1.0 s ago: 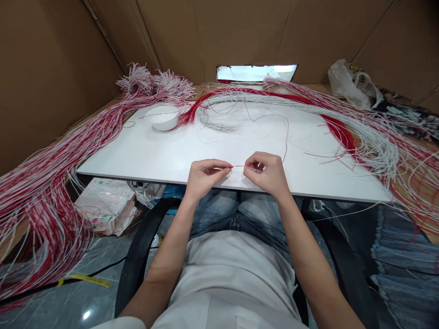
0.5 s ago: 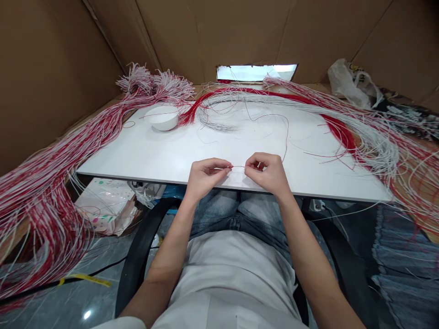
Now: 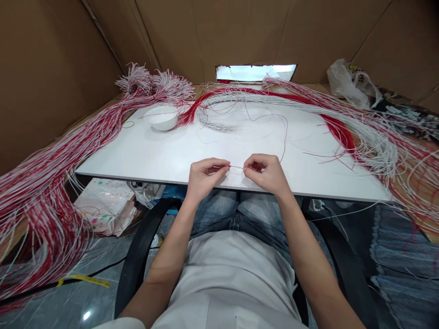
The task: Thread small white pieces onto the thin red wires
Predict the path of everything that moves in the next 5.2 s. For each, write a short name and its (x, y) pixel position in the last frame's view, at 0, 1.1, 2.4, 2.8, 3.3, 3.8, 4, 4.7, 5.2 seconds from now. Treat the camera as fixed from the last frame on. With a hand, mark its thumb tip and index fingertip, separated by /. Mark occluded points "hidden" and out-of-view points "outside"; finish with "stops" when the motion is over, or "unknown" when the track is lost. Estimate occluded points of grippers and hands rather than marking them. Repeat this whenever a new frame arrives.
small white piece: hidden hidden hidden hidden (212, 134) (228, 160) stops
left hand: (230, 168)/(231, 165) (233, 172)/(232, 161) (163, 120)/(166, 119) (164, 119)/(167, 116) (212, 136)/(211, 134) (229, 163)/(226, 158) stops

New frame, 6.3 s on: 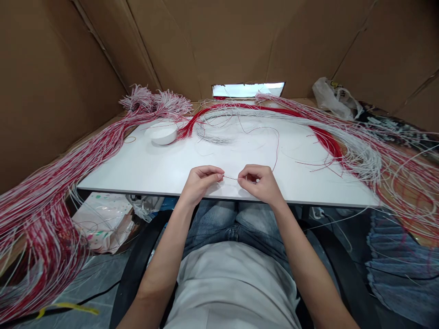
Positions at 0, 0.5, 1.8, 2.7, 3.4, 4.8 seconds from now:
left hand: (225, 177)/(223, 173) (226, 177)/(224, 174) (225, 177)/(224, 173) (228, 181)/(225, 171) (227, 183)/(223, 170) (220, 176)/(213, 169)

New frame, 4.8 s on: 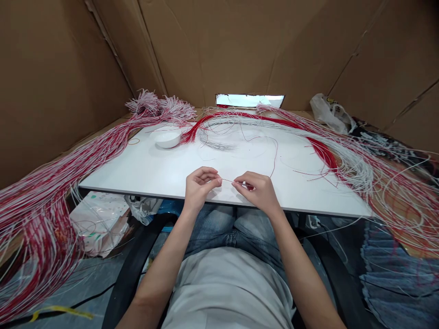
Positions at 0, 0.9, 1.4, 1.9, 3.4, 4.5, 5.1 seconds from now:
left hand: (224, 181)/(217, 174) (215, 176)/(210, 170) (221, 180)/(215, 174) (223, 182)/(216, 175) (213, 174)/(206, 171) (219, 179)/(212, 173) (229, 182)/(232, 182)

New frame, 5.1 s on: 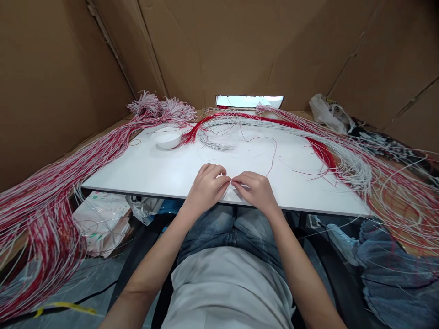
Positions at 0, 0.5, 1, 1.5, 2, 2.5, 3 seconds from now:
thin red and white wire pair: (231, 180) (241, 174) (248, 178) (253, 179) (251, 175) (250, 179) (236, 167)
left hand: (229, 182)/(231, 182) (242, 176)/(241, 176) (251, 183)/(248, 178) (255, 186)/(253, 182) (252, 178)/(252, 177) (252, 182)/(251, 182) (221, 157)/(221, 159)
right hand: (234, 183)/(232, 185) (241, 176)/(240, 177) (249, 179)/(248, 181) (251, 183)/(250, 187) (251, 177)/(250, 182) (250, 182)/(249, 187) (251, 177)/(247, 174)

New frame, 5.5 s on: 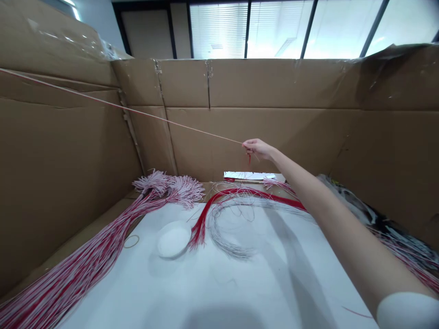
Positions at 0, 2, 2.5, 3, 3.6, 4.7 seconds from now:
thin red and white wire pair: (165, 120) (291, 182) (297, 182) hidden hidden hidden
thin red wire: hidden hidden hidden (257, 210) (243, 175) (236, 164)

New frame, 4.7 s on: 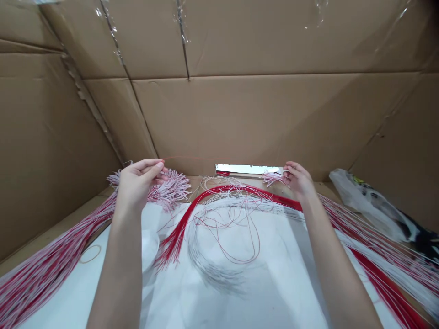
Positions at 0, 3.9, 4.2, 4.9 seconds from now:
thin red wire: (219, 161) (263, 218) (263, 230) (263, 232)
thin white wire: hidden (275, 206) (276, 188) (272, 153)
left hand: (165, 167)/(163, 164) (190, 166)/(186, 152) (238, 191)/(241, 182) (218, 175)/(218, 180)
right hand: (287, 168)/(288, 165) (280, 209)/(276, 211) (288, 184)/(286, 185) (331, 140)/(334, 142)

